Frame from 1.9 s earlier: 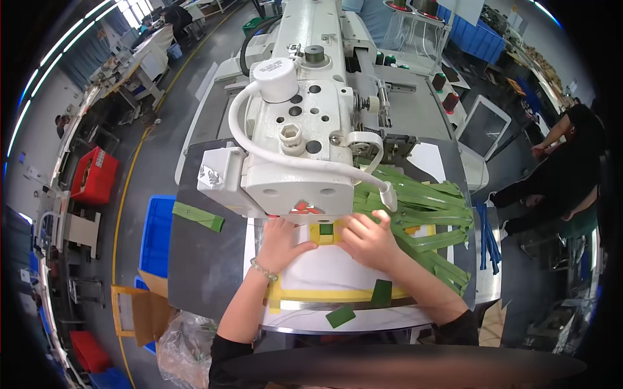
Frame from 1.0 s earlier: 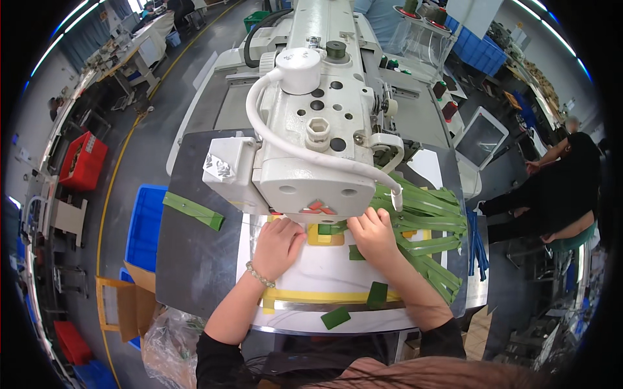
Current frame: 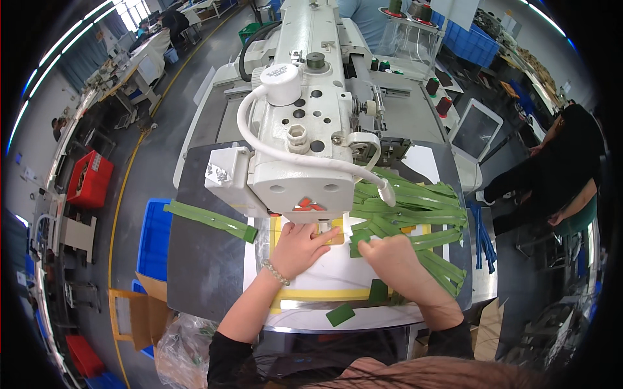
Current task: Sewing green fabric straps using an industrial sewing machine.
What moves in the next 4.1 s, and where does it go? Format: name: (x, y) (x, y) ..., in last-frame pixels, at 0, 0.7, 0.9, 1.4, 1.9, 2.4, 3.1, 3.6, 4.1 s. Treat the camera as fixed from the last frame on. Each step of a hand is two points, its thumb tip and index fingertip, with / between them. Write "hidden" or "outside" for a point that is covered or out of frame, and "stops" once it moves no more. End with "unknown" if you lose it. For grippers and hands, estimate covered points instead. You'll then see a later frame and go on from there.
green zipper strap: (206, 218) (206, 218) (206, 218) (179, 227) (173, 221) stops
green zipper strap: (382, 240) (305, 290) (239, 308) (196, 247) stops
small green patch: (341, 315) (341, 315) (341, 315) (342, 313) (343, 312) (339, 264) (338, 262) (337, 258) (336, 257)
left hand: (325, 251)/(330, 237) (294, 252)/(306, 258) (253, 291)/(279, 259) (183, 258)/(175, 230) (340, 323)/(352, 304) (337, 284)/(349, 276) (335, 270)/(331, 264) (334, 266)/(329, 262) (331, 264)/(326, 261)
right hand: (373, 255)/(363, 247) (308, 322)/(289, 308) (253, 348)/(226, 339) (324, 328)/(318, 323) (374, 298)/(383, 273) (345, 266)/(345, 271) (341, 264)/(340, 265) stops

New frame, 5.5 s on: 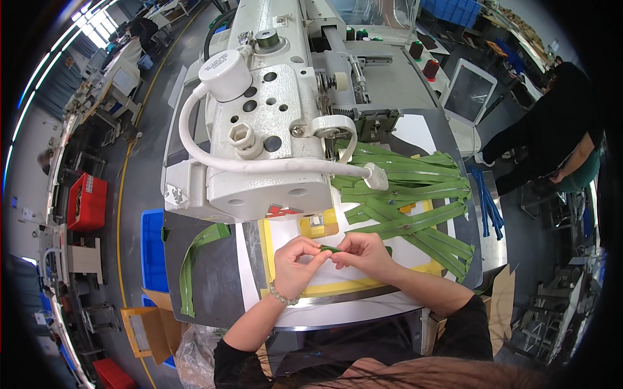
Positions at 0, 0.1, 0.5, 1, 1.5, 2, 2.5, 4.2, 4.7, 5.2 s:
small green patch: (329, 249) (328, 249) (330, 248) (330, 248) (329, 261) (316, 220) (314, 217) (315, 222) stops
left hand: (328, 254)/(320, 255) (328, 255)/(319, 254) (328, 253)/(322, 257) (330, 253)/(320, 259) (329, 260)/(316, 263) (311, 238)/(309, 226) (318, 239)/(314, 223) (311, 245)/(311, 226) stops
right hand: (334, 257)/(338, 257) (334, 257)/(338, 257) (336, 255)/(340, 256) (337, 255)/(340, 256) (333, 262)/(340, 260) (317, 216)/(326, 223) (318, 213)/(325, 221) (348, 242)/(334, 230) (417, 235)/(415, 219) (404, 221)/(403, 215)

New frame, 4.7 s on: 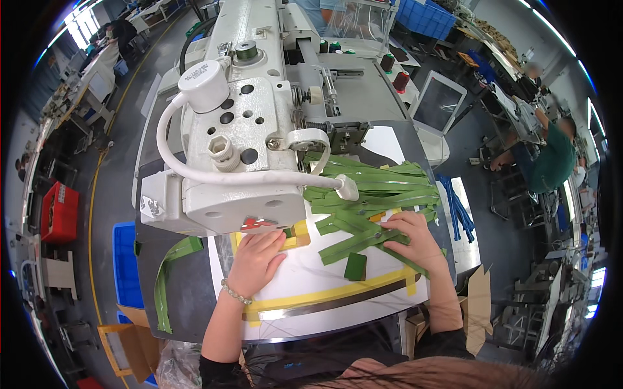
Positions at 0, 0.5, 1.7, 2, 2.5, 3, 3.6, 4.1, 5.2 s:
green zipper strap: (378, 236) (373, 226) (376, 213) (372, 214) (389, 212) hidden hidden hidden hidden
left hand: (283, 257)/(283, 238) (285, 255)/(284, 235) (286, 258)/(284, 228) (297, 266)/(302, 238) (303, 273)/(303, 245) (302, 273)/(300, 250) (297, 275)/(289, 263) (288, 266)/(281, 254) (298, 277)/(292, 265)
right hand: (390, 242)/(387, 227) (376, 228)/(375, 223) (318, 221)/(311, 209) (330, 236)/(320, 230) (335, 238)/(323, 232) (338, 243)/(330, 235) (330, 238)/(315, 230) (332, 245)/(321, 236) (334, 238)/(319, 229)

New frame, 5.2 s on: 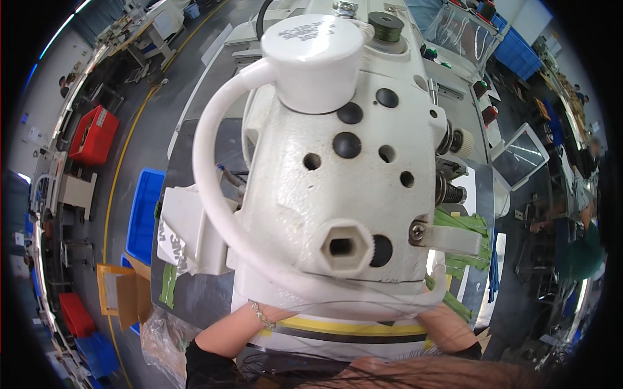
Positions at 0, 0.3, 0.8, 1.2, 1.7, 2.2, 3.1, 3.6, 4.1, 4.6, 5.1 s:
green zipper strap: hidden hidden hidden hidden (427, 265) (428, 265) (417, 260) (417, 256) (414, 254) (412, 251) (410, 251)
left hand: (323, 292)/(321, 278) (333, 294)/(338, 273) (333, 296)/(333, 277) (331, 297)/(343, 270) (318, 269)/(329, 255) (318, 267)/(331, 254) (320, 263)/(334, 252) (315, 261)/(324, 243) (315, 260)/(328, 244) (315, 260)/(328, 244) (309, 259)/(323, 243)
right hand: (378, 273)/(368, 260) (376, 275)/(370, 263) (377, 277)/(368, 264) (374, 272)/(366, 266) (363, 271)/(357, 262) (363, 271)/(358, 264) (343, 272)/(343, 256) (345, 263)/(344, 253) stops

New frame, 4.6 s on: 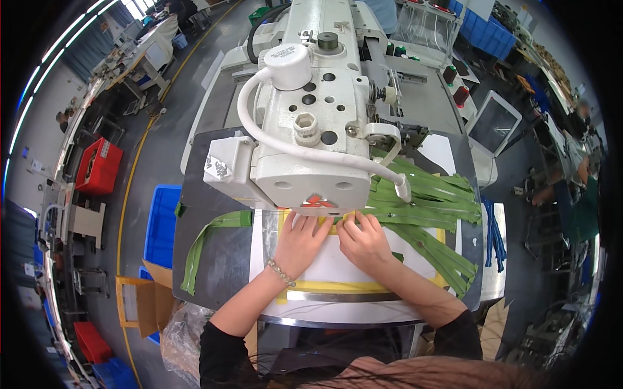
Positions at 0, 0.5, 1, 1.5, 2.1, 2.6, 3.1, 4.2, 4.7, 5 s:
green zipper strap: (404, 214) (402, 214) (399, 209) (405, 204) (404, 204) (413, 218) (414, 219) (413, 231) (408, 238) (409, 237)
left hand: (321, 233)/(330, 217) (316, 234)/(326, 218) (305, 229)/(308, 217) (306, 217)/(312, 199) (316, 222)/(312, 206) (314, 223)/(306, 207) (298, 215)/(300, 207) (300, 222)/(302, 212) (321, 237)/(323, 221) (327, 244)/(333, 227)
right hand: (348, 235)/(344, 222) (346, 235)/(343, 224) (346, 233)/(344, 226) (353, 227)/(349, 221) (351, 227)/(350, 222) (360, 235)/(356, 218) (356, 190)/(366, 178) (352, 222)/(352, 220) (350, 221)/(356, 231) (348, 240)/(348, 244)

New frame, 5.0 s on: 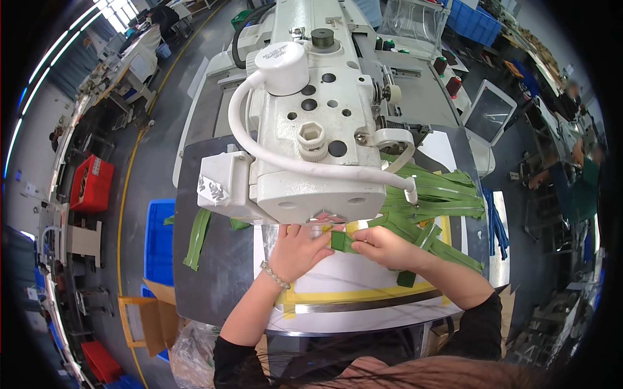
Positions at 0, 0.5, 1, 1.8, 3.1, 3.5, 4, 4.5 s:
green zipper strap: (201, 226) (201, 226) (201, 226) (188, 259) hidden hidden hidden hidden
small green patch: (339, 240) (335, 229) (315, 259) (249, 359) (204, 253) stops
small green patch: (406, 278) (406, 278) (406, 278) (406, 278) (406, 278) (405, 274) (406, 269) (380, 287)
green zipper strap: (414, 238) (414, 239) (372, 260) (242, 371) (178, 250) stops
left hand: (330, 251)/(334, 233) (330, 245)/(321, 233) (317, 253)/(326, 233) (216, 253)/(207, 244) (159, 263)/(152, 252) (277, 265)/(281, 254) (401, 273)/(407, 251) (367, 298)/(378, 295)
right hand: (351, 246)/(351, 250) (357, 244)/(350, 232) (317, 293)/(311, 289) outside (264, 327)/(251, 322) (393, 274)/(397, 261) (425, 268)/(427, 256) (380, 267)/(379, 272)

